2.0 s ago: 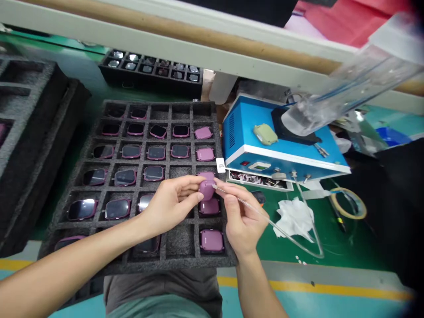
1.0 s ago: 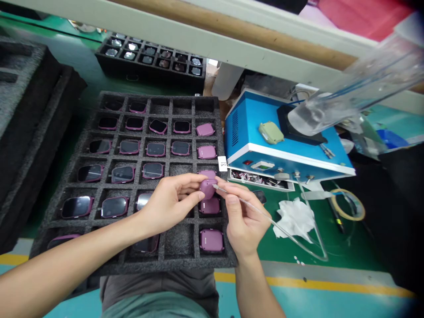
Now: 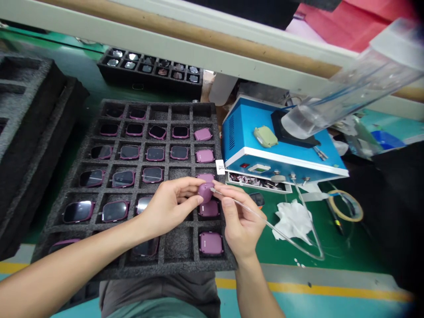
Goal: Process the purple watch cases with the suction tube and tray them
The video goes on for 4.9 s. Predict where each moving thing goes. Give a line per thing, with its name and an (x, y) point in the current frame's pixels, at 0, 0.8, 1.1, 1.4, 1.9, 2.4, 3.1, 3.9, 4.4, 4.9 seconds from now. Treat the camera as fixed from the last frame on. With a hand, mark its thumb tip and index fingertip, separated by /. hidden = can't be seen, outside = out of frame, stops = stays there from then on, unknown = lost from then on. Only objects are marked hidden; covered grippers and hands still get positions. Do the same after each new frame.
purple watch case: (206, 193) (205, 191) (205, 190) (205, 191) (205, 191) (204, 191) (204, 191) (204, 191) (197, 121) (198, 112)
left hand: (208, 198)/(211, 186) (211, 197)/(210, 187) (212, 198)/(210, 189) (211, 197)/(209, 188) (210, 197)/(210, 189) (207, 197)/(208, 188) (208, 197)/(207, 188) (209, 196)/(208, 185) (191, 121)/(202, 115) (183, 119)/(189, 112)

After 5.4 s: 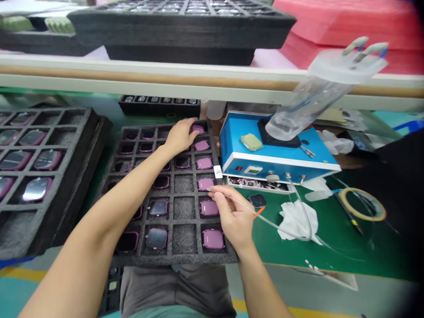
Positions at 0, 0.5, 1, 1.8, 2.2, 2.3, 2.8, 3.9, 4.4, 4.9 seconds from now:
clear suction tube: (282, 230) (283, 228) (273, 227) (270, 225) (269, 224) (269, 224) (272, 222) stops
purple watch case: (183, 162) (190, 162) (207, 186) stops
left hand: (194, 134)/(196, 123) (191, 167)/(196, 162) (211, 190)/(211, 180) stops
right hand: (216, 193)/(210, 191) (222, 193)/(215, 190) stops

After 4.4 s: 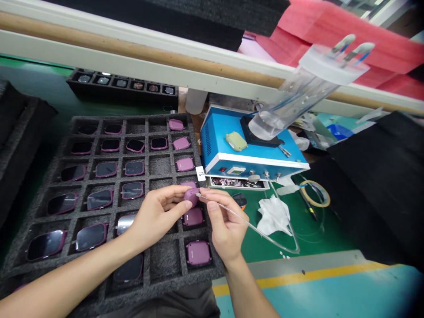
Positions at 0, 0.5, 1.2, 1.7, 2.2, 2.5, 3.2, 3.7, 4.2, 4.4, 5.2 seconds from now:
clear suction tube: (268, 238) (268, 238) (268, 239) (268, 238) (269, 238) (269, 238) (270, 246) (283, 253) (284, 250) (280, 246) (270, 243)
purple watch case: (191, 196) (191, 196) (192, 196) (191, 197) (192, 197) (192, 196) (191, 196) (166, 261) stops
purple watch case: (158, 143) (158, 143) (158, 143) (158, 143) (158, 143) (158, 143) (158, 143) (158, 143) (185, 178) (194, 197) (192, 200)
left hand: (197, 202)/(196, 190) (196, 203)/(196, 190) (196, 203)/(196, 190) (196, 204)/(196, 191) (196, 203)/(196, 191) (197, 203)/(196, 191) (194, 202)/(196, 190) (169, 205)/(176, 202) (183, 177)/(185, 168) (198, 204)/(197, 190) (197, 207)/(199, 194)
right hand: (210, 204)/(204, 199) (210, 203)/(204, 199) (210, 203)/(204, 199) (210, 203)/(204, 199) (210, 202)/(204, 199) (210, 203)/(203, 199) (213, 205)/(207, 202) (215, 210)/(211, 206) (217, 207)/(212, 202) (214, 205)/(209, 200) (211, 205)/(207, 201)

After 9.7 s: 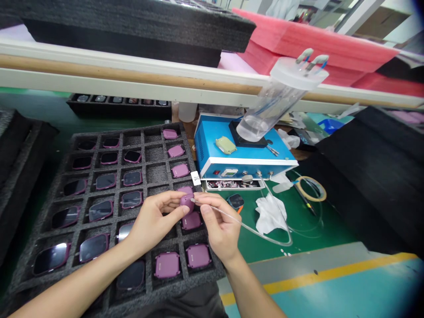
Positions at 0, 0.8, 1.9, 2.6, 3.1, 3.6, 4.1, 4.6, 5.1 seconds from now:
clear suction tube: (262, 236) (266, 248) (263, 241) (260, 240) (260, 241) (260, 238) stops
purple watch case: (187, 202) (169, 231) stops
purple watch case: (131, 275) (131, 275) (189, 202) stops
left hand: (191, 208)/(189, 198) (148, 246)/(155, 246) (192, 210)/(192, 197) (193, 210)/(193, 196) (192, 210)/(193, 198) (191, 209)/(190, 197) stops
right hand: (204, 205)/(196, 203) (207, 214)/(202, 211) (206, 208)/(200, 204) (205, 208)/(201, 203) (205, 208)/(200, 203) (204, 207)/(197, 203) stops

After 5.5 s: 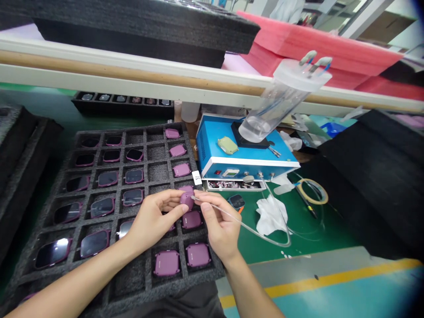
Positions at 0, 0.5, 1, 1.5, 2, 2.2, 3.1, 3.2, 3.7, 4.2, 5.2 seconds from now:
clear suction tube: (260, 236) (260, 236) (267, 249) (267, 248) (270, 250) (269, 249) (260, 240) (261, 240) (260, 241) (260, 241) hidden
purple watch case: (187, 201) (187, 200) (183, 191) (161, 196) stops
purple watch case: (126, 228) (126, 228) (136, 225) (146, 221) (157, 217) (187, 207) (185, 205) (185, 205) (184, 204) (184, 204) (187, 202)
left hand: (192, 206)/(191, 196) (191, 207)/(191, 196) (177, 195)/(182, 184) (144, 219)/(152, 213) (161, 216)/(164, 205) (189, 211)/(190, 200) (192, 213)/(190, 201) (192, 213)/(190, 201) (192, 214)/(191, 202) (193, 214)/(192, 202) (191, 210)/(188, 199)
right hand: (204, 204)/(196, 200) (204, 204)/(196, 200) (207, 210)/(202, 205) (206, 212)/(202, 208) (210, 214)/(205, 210) (211, 212)/(205, 207) (207, 209)/(202, 205) stops

